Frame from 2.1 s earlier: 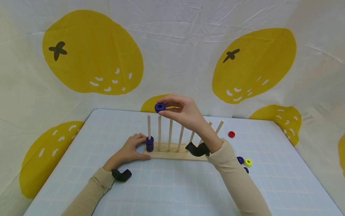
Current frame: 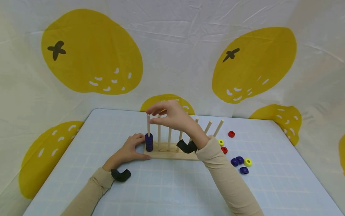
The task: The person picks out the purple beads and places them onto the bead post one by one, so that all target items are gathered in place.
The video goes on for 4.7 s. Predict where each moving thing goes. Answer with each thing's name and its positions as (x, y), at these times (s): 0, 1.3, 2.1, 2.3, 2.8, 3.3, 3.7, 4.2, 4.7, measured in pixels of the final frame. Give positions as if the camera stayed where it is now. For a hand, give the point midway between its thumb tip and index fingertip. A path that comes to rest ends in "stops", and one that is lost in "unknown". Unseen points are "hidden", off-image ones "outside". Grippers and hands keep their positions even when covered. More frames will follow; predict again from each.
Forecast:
right hand: (147, 118) (165, 115) (185, 126) (191, 128) (218, 128) (243, 128) (246, 137) (238, 152) (234, 163)

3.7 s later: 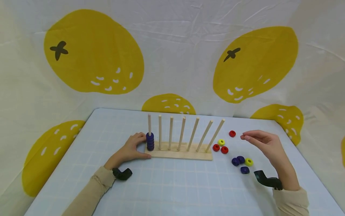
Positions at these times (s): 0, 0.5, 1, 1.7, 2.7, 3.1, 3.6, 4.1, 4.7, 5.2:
purple bead: (236, 161) (236, 161) (236, 161) (235, 161) (232, 151) (231, 146) (230, 141) (229, 136) (228, 127) (220, 120)
right hand: (246, 136) (239, 151) (235, 163) (234, 162) (231, 152) (231, 146) (230, 140) (231, 136) (231, 128) (223, 121)

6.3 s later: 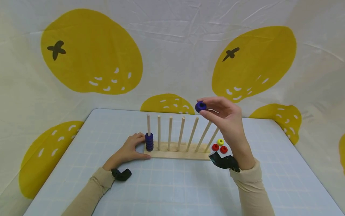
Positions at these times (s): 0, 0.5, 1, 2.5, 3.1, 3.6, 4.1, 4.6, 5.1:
purple bead: (201, 107) (189, 104) (172, 100) (148, 112) (148, 116) (149, 133) stops
right hand: (202, 108) (190, 104) (173, 101) (148, 112) (146, 118) (147, 114) (155, 107) (169, 112) (187, 116)

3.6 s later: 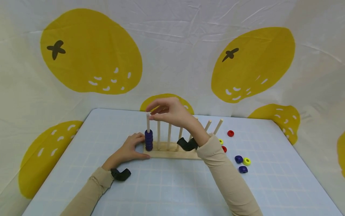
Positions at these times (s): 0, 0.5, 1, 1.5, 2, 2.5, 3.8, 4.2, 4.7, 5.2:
right hand: (147, 114) (155, 107) (169, 112) (187, 116) (212, 120) (231, 128) (238, 156) (237, 159) stops

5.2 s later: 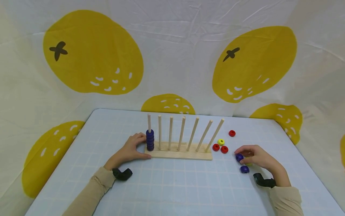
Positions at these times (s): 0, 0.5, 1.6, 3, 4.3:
purple bead: (239, 157) (239, 157) (243, 137) (244, 120) (213, 100)
right hand: (237, 159) (237, 157) (243, 137) (246, 120) (211, 100)

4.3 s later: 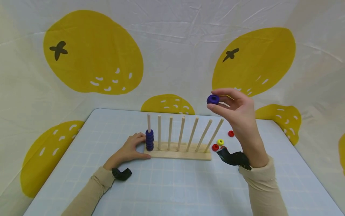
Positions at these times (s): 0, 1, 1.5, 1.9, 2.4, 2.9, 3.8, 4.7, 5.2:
purple bead: (213, 100) (173, 98) (155, 100) (149, 109) (149, 116) (149, 124) (149, 129) stops
right hand: (211, 100) (169, 99) (155, 101) (149, 109) (147, 118) (148, 117) (158, 106) (193, 117) (225, 124)

